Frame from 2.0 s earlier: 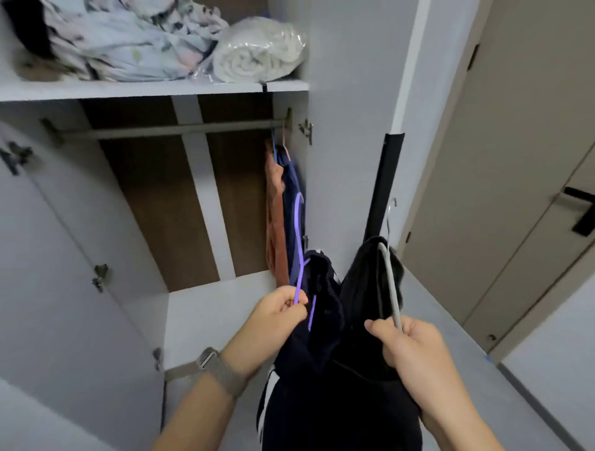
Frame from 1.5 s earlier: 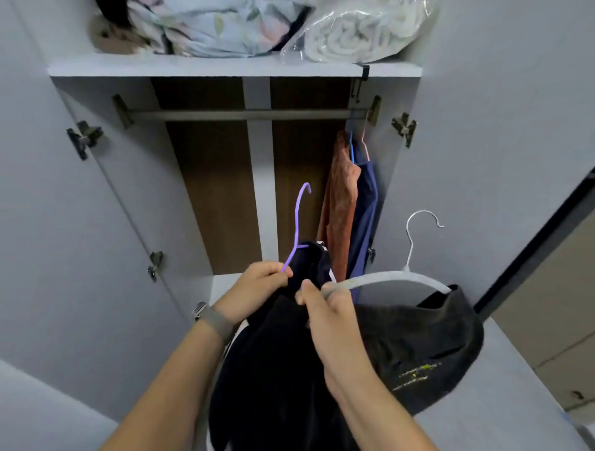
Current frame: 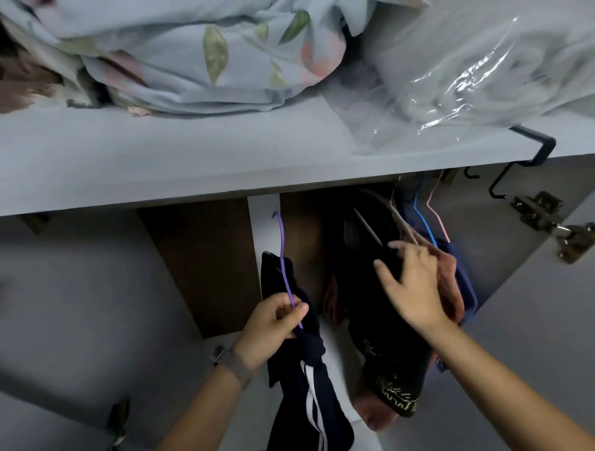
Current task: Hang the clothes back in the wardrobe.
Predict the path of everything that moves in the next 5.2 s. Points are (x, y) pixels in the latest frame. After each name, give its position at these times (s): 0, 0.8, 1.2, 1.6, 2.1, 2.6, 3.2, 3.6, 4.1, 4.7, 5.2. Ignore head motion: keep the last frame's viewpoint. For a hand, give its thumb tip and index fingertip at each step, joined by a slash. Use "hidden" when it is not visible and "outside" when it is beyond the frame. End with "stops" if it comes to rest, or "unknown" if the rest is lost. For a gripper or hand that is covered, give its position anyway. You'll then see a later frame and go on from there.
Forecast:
dark white-striped pants on purple hanger: (302, 372) (365, 313) (356, 316) (336, 328) stops
black gold-lettered garment on grey hanger: (381, 321) (404, 331) stops
left hand: (305, 306)/(305, 308) (328, 284)/(337, 269) (318, 283)/(326, 271) (352, 335)/(359, 327) outside unknown
right hand: (378, 264)/(390, 251) (399, 251)/(404, 242) (384, 267)/(392, 252) (413, 358)/(411, 335) outside unknown

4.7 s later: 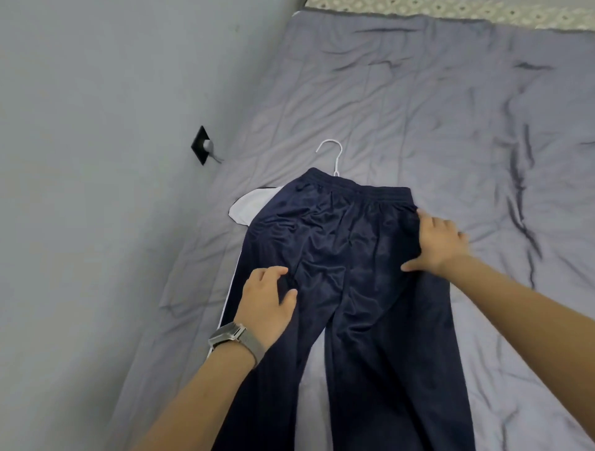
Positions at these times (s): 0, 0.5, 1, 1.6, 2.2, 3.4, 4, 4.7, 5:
navy track pants on white hanger: (339, 302) (335, 304) (403, 432) hidden hidden hidden hidden hidden hidden
left hand: (293, 288)/(286, 264) (273, 285)/(267, 263) (314, 353)/(312, 314) unknown
right hand: (400, 269)/(422, 210) (375, 213)/(386, 238) outside unknown

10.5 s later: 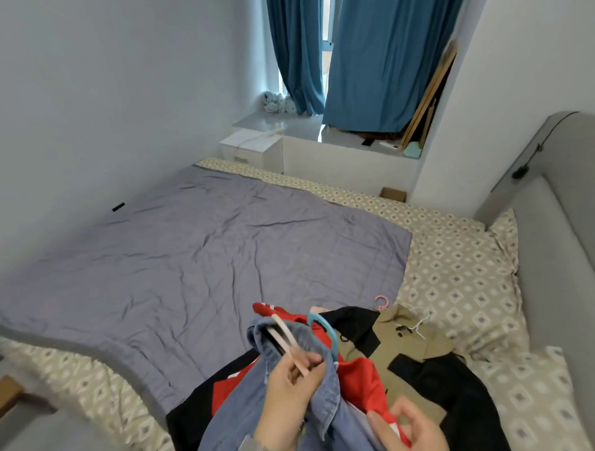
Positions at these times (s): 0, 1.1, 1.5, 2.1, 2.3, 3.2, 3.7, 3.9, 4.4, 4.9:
blue denim jacket on peach hanger: (279, 409) outside outside outside outside hidden hidden hidden hidden hidden
red and white jacket on blue hanger: (358, 391) outside outside outside outside hidden hidden hidden hidden hidden
left hand: (333, 369)/(324, 369) outside outside unknown

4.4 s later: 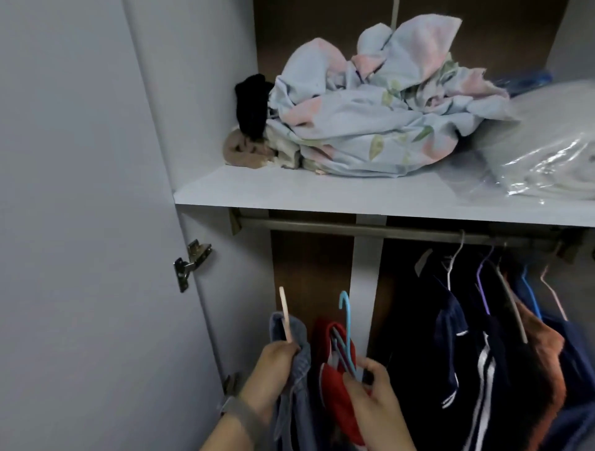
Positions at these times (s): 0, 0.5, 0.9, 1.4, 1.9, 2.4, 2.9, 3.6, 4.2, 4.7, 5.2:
blue denim jacket on peach hanger: (293, 395) (257, 344) (258, 343) (255, 364) (243, 360) stops
red and white jacket on blue hanger: (337, 391) (324, 364) (338, 356) (336, 353) (293, 352) (285, 339) (278, 342) stops
left hand: (290, 349)/(297, 359) (270, 251)/(272, 253) (261, 244)/(262, 250) (257, 252)/(263, 262) (248, 298)/(251, 290) (262, 293)/(265, 278) (400, 433)/(414, 378) unknown
right hand: (338, 371)/(347, 359) (318, 283)/(310, 291) (323, 278)/(319, 291) (308, 270)/(301, 278) (273, 257)/(270, 263) (302, 281)/(310, 268) outside/(457, 434) unknown

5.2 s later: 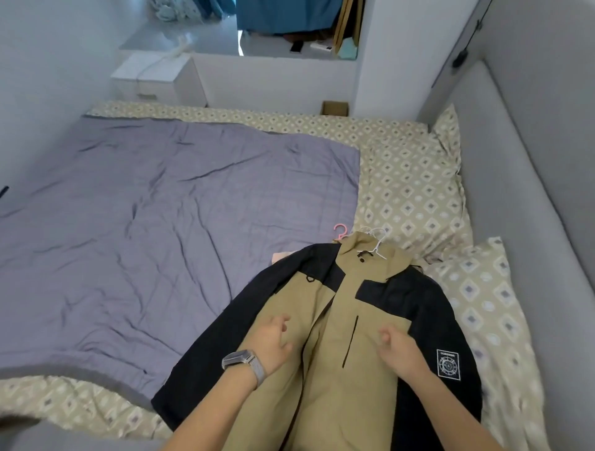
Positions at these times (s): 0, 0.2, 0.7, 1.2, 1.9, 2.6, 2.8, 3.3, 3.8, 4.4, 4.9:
khaki and black jacket on white hanger: (335, 349) (335, 349) (333, 355) (330, 344) (262, 408) outside outside hidden hidden hidden hidden
left hand: (293, 339)/(290, 312) (299, 315)/(296, 299) (292, 320)/(289, 307) (293, 311)/(286, 291) (108, 404)/(55, 445) unknown
right hand: (380, 344)/(378, 331) (405, 321)/(408, 302) (399, 287)/(418, 282) (374, 290)/(384, 315) (240, 433)/(274, 426) unknown

